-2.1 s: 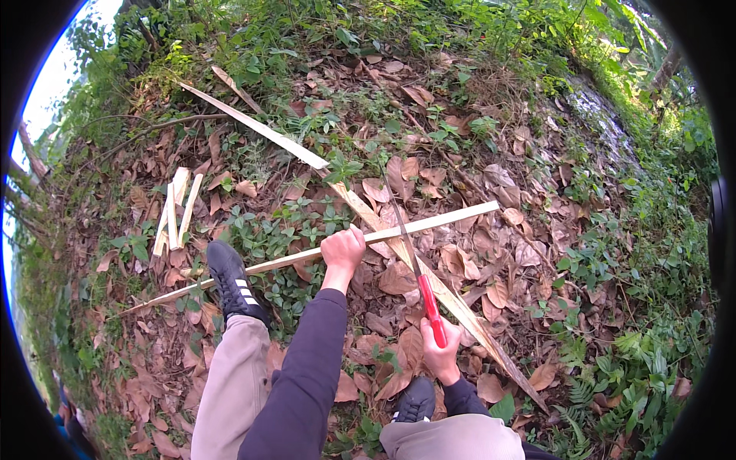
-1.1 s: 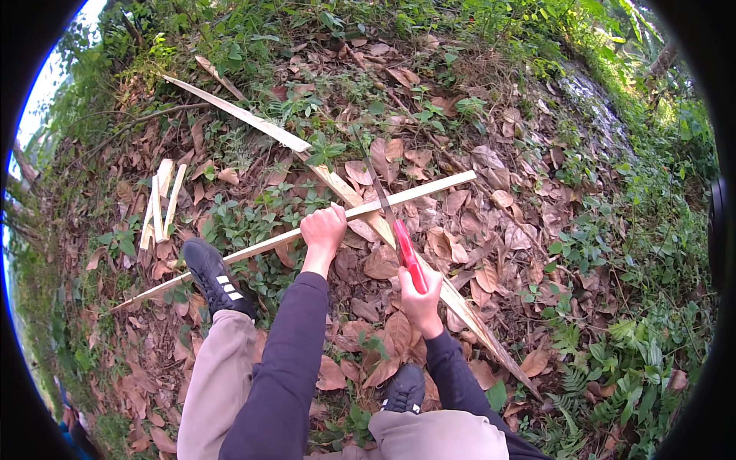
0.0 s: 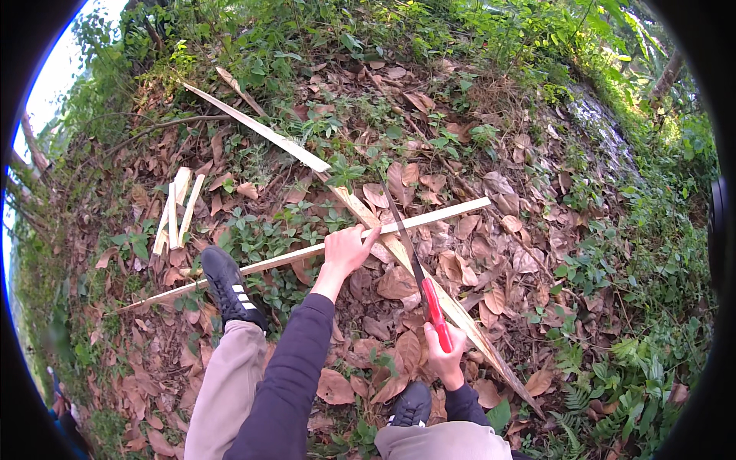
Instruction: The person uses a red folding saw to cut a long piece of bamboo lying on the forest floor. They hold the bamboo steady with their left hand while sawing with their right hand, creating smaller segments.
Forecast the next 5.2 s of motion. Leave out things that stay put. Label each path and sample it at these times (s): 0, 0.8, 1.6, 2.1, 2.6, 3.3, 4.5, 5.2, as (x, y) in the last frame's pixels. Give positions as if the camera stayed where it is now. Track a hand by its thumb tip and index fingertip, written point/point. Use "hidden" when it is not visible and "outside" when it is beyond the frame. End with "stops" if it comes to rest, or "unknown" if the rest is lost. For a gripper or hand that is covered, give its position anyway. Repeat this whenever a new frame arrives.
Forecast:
red-handled saw: (422, 279) (420, 276) (411, 261) (412, 266) (413, 252) (420, 271) (419, 261) (426, 263)
long thin bamboo strip: (311, 251) (291, 259) (308, 253) (308, 255) (308, 251) (311, 251) (302, 248) (300, 254)
left hand: (374, 227)/(360, 239) (377, 232)/(362, 236) (375, 235)/(357, 238) (376, 236)/(357, 241) (373, 233)/(355, 234) (374, 239)/(355, 237) (329, 236)/(311, 227) (341, 229)/(326, 251)
right hand: (427, 327)/(432, 339) (425, 322)/(427, 336) (416, 304)/(421, 316) (418, 312)/(421, 321) (419, 297)/(423, 307) (424, 313)/(429, 324) (421, 303)/(426, 312) (432, 310)/(435, 322)

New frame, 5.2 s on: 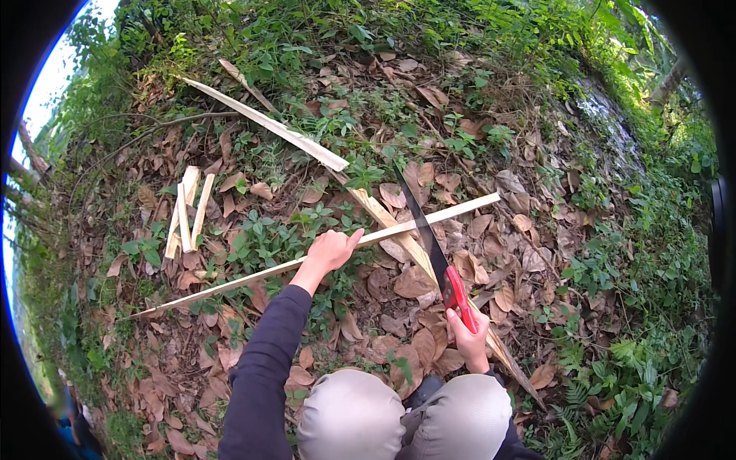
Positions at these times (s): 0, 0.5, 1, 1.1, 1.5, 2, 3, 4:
red-handled saw: (444, 267) (433, 277) (438, 283) (440, 281) (449, 299) (440, 286) (437, 278) (430, 292)
left hand: (360, 232)/(344, 252) (388, 232)/(364, 248) (373, 231)/(362, 248) (375, 233)/(365, 252) (365, 218)/(354, 237) (366, 222)/(355, 240) (369, 226)/(361, 244) (380, 223)/(374, 237)
right hand: (450, 312)/(452, 323) (436, 323)/(442, 334) (442, 328)/(445, 337) (441, 329)/(445, 338) (453, 349)/(457, 356) (442, 332)/(445, 343) (443, 326)/(448, 336) (431, 344)/(439, 350)

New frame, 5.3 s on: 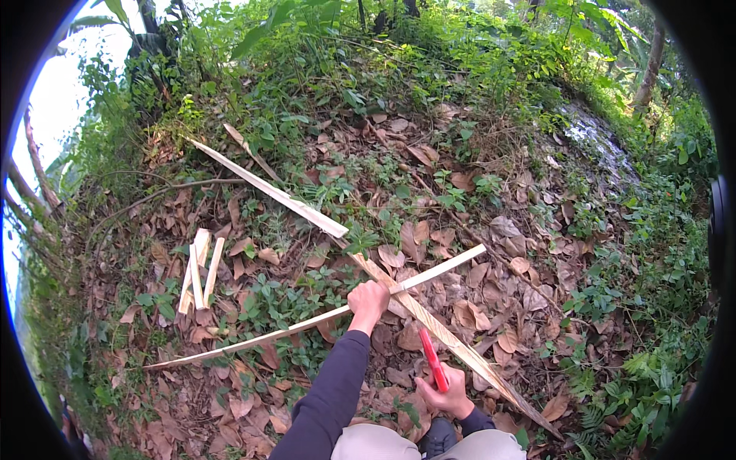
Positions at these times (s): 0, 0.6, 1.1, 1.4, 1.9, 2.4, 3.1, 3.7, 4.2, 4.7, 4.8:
red-handled saw: (421, 329) (419, 313) (419, 313) (425, 326) (414, 306) (415, 317) (417, 325) (427, 340) (430, 343) (434, 340) (424, 327)
right hand: (419, 378)/(431, 379) (429, 355)/(433, 364) (428, 356)/(430, 363) (432, 368)/(432, 372) (424, 350)/(424, 352) (425, 362)/(426, 366) (416, 379)/(430, 389) (430, 380)/(442, 390) (431, 382)/(445, 393) (437, 382)/(448, 394) (430, 375)/(442, 387)

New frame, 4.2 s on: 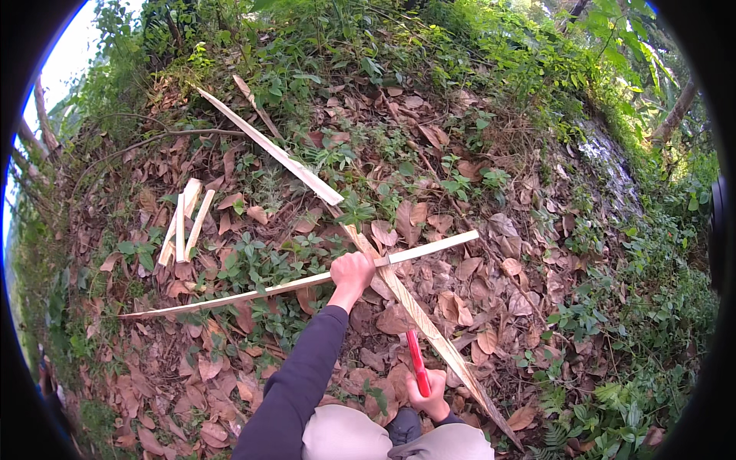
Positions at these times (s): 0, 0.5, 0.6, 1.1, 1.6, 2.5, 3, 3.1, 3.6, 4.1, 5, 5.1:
red-handled saw: (409, 329) (415, 327) (406, 311) (401, 288) (404, 294) (408, 293) (404, 277) (410, 287) (423, 327) (421, 323) (417, 300) (418, 299)
left hand: (363, 251)/(357, 264) (365, 258)/(360, 272) (365, 260)/(360, 274) (365, 259)/(360, 272) (367, 259)/(362, 272) (369, 246)/(364, 265) (369, 250)/(363, 268) (372, 256)/(367, 272) (372, 251)/(368, 269) (368, 247)/(364, 265) (376, 253)/(371, 273) (376, 253)/(371, 272)
right hand: (405, 370)/(417, 383) (411, 371)/(421, 385) (405, 362)/(415, 376) (404, 335)/(413, 349) (405, 338)/(411, 349) (413, 348)/(424, 361) (407, 320)/(414, 331) (411, 330)/(416, 339) (422, 373)/(429, 384) (418, 367)/(428, 379) (414, 346)/(422, 360) (415, 346)/(423, 360)

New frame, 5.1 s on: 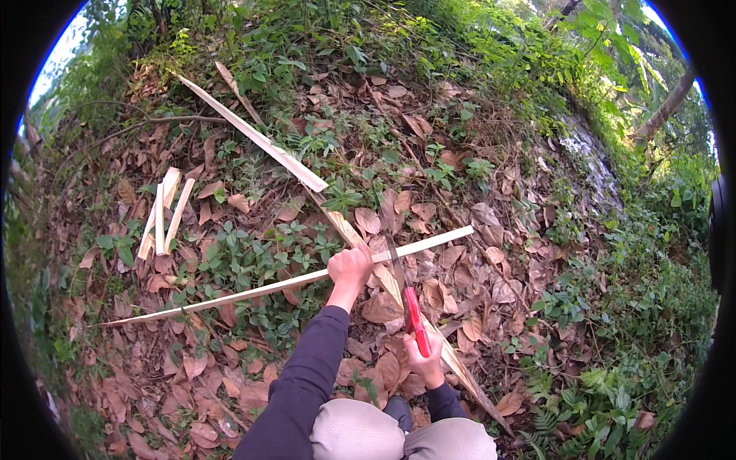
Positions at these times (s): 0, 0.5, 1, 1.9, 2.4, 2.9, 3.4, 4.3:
red-handled saw: (407, 290) (403, 289) (405, 289) (404, 284) (401, 298) (410, 313) (430, 355) (425, 343)
left hand: (363, 243)/(357, 263) (362, 244)/(356, 264) (362, 243)/(356, 263) (364, 244)/(356, 262) (354, 238)/(349, 257) (351, 236)/(344, 252) (371, 266)/(353, 273) (366, 250)/(343, 265)
right hand: (405, 337)/(413, 350) (405, 336)/(411, 347) (406, 333)/(415, 345) (404, 329)/(411, 341) (405, 348)/(412, 357) (414, 366)/(425, 376) (432, 405)/(440, 414) (427, 391)/(436, 399)

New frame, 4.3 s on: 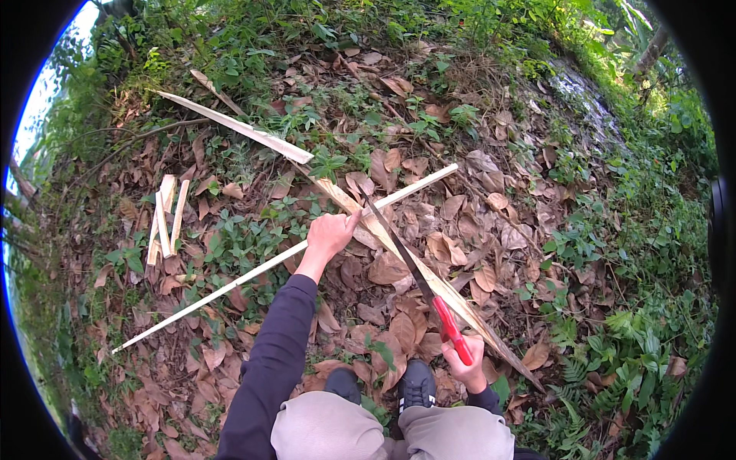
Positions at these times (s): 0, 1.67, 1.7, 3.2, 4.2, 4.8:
red-handled saw: (432, 297) (425, 286) (419, 278) (493, 265) (573, 219) (388, 208)
long thin bamboo strip: (290, 253) (294, 251) (297, 253) (281, 274) (262, 256) (278, 245)
left hand: (360, 211)/(342, 232) (349, 209)/(341, 229) (350, 210)/(343, 231) (324, 262)/(304, 265) (323, 248)/(304, 246) (322, 244)/(303, 240)
right hand: (441, 348)/(452, 357) (435, 331)/(438, 334) (430, 327)/(433, 329) (489, 337)/(496, 346) (590, 313)/(591, 340) (389, 270)/(391, 291)

